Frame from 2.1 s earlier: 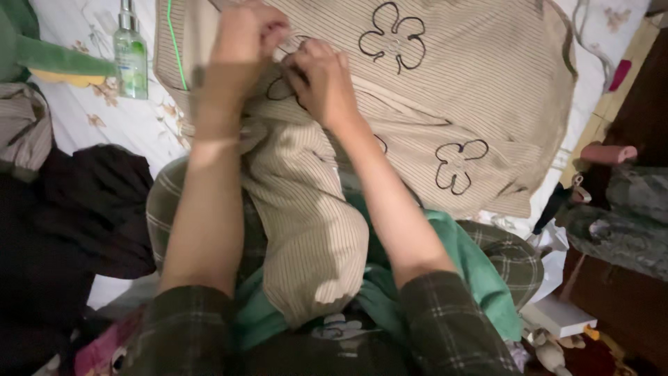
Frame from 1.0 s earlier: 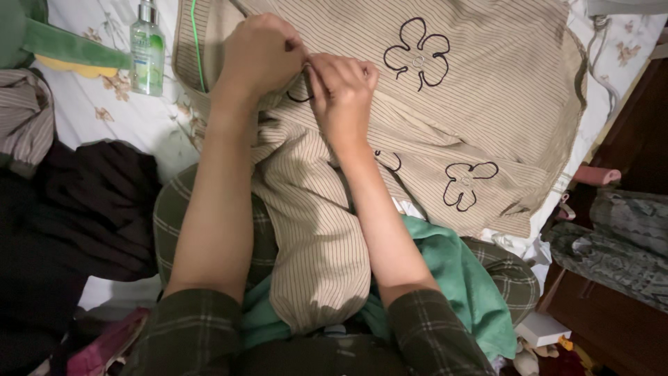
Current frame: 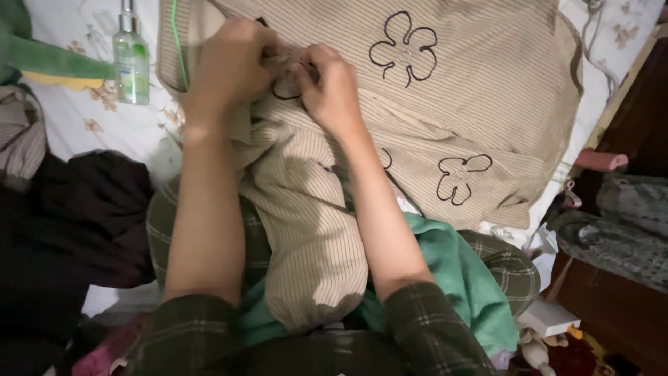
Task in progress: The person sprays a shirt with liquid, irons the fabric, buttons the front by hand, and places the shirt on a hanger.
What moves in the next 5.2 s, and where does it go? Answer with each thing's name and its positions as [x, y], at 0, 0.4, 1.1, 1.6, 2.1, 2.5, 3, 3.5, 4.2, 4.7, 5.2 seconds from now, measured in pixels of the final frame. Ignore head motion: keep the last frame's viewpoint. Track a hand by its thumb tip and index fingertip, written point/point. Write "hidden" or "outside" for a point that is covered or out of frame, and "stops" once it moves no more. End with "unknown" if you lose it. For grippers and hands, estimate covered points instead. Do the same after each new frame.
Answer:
beige striped shirt with flower outlines: [365, 113] [360, 108] [388, 112] [395, 116] [398, 121] [398, 118] [397, 117] [400, 116] [390, 111] [389, 111] [393, 115]
left hand: [283, 61]/[274, 50] [275, 60]/[277, 49] [381, 112]/[387, 81] [385, 112]/[389, 92] [386, 113]/[382, 112] [386, 124]/[384, 122] [384, 125]/[384, 123] [386, 131]/[399, 122] [373, 128]/[376, 123] [374, 122]/[369, 119] [385, 119]/[376, 118]
right hand: [298, 67]/[298, 57] [377, 121]/[388, 113] [376, 147]/[378, 141] [377, 158]/[381, 151] [376, 160]/[378, 152] [387, 150]/[392, 146] [392, 138]/[398, 133] [390, 134]/[395, 127] [382, 139]/[387, 127] [383, 136]/[389, 132] [389, 134]/[393, 128]

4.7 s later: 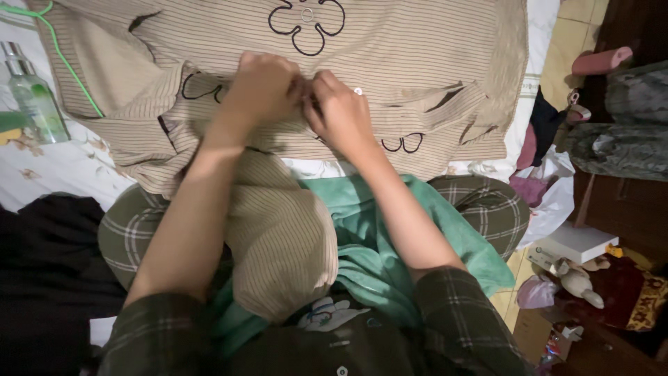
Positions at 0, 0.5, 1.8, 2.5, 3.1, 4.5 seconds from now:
beige striped shirt with flower outlines: [308, 71] [311, 74] [312, 74] [312, 86] [297, 84] [297, 84]
left hand: [300, 87]/[294, 86] [308, 81]/[300, 83] [306, 84]/[305, 80] [308, 101]/[309, 74] [375, 82]/[374, 79] [401, 89]/[391, 85]
right hand: [306, 100]/[312, 94] [309, 96]/[311, 88] [322, 92]/[317, 86] [316, 90]/[330, 99] [405, 136]/[407, 129] [405, 93]/[406, 89]

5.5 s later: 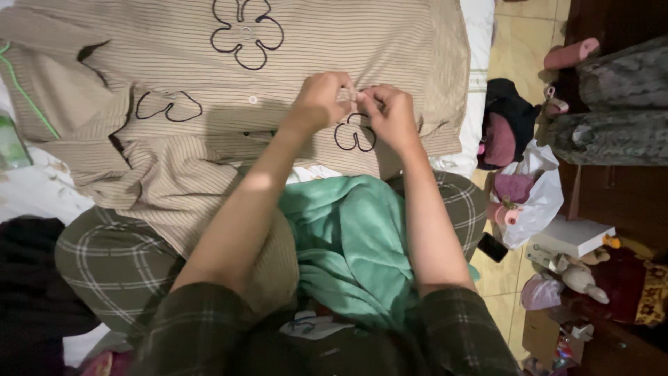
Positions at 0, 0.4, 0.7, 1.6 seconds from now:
beige striped shirt with flower outlines: [253, 99] [231, 89] [198, 84] [119, 73]
green wire hanger: [21, 91] [21, 91] [21, 91] outside
left hand: [354, 104]/[351, 91] [301, 91]/[290, 55] [47, 103]/outside outside
right hand: [360, 96]/[363, 97] [381, 80]/[399, 74] [286, 68]/[285, 48] outside

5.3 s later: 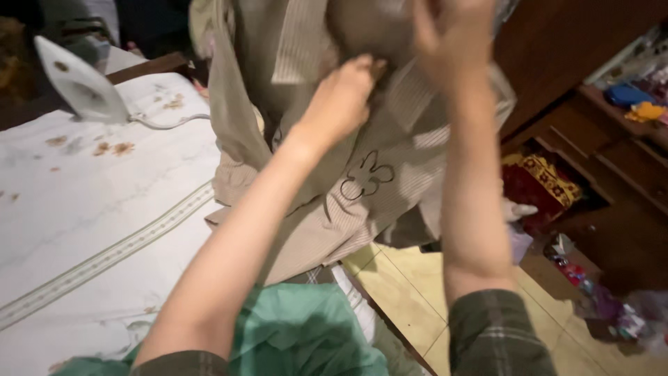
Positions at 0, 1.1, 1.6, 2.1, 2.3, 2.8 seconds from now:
beige striped shirt with flower outlines: [350, 151] hidden hidden [368, 210] [353, 241] [343, 215]
green wire hanger: hidden hidden hidden [457, 128] [423, 162] [377, 103]

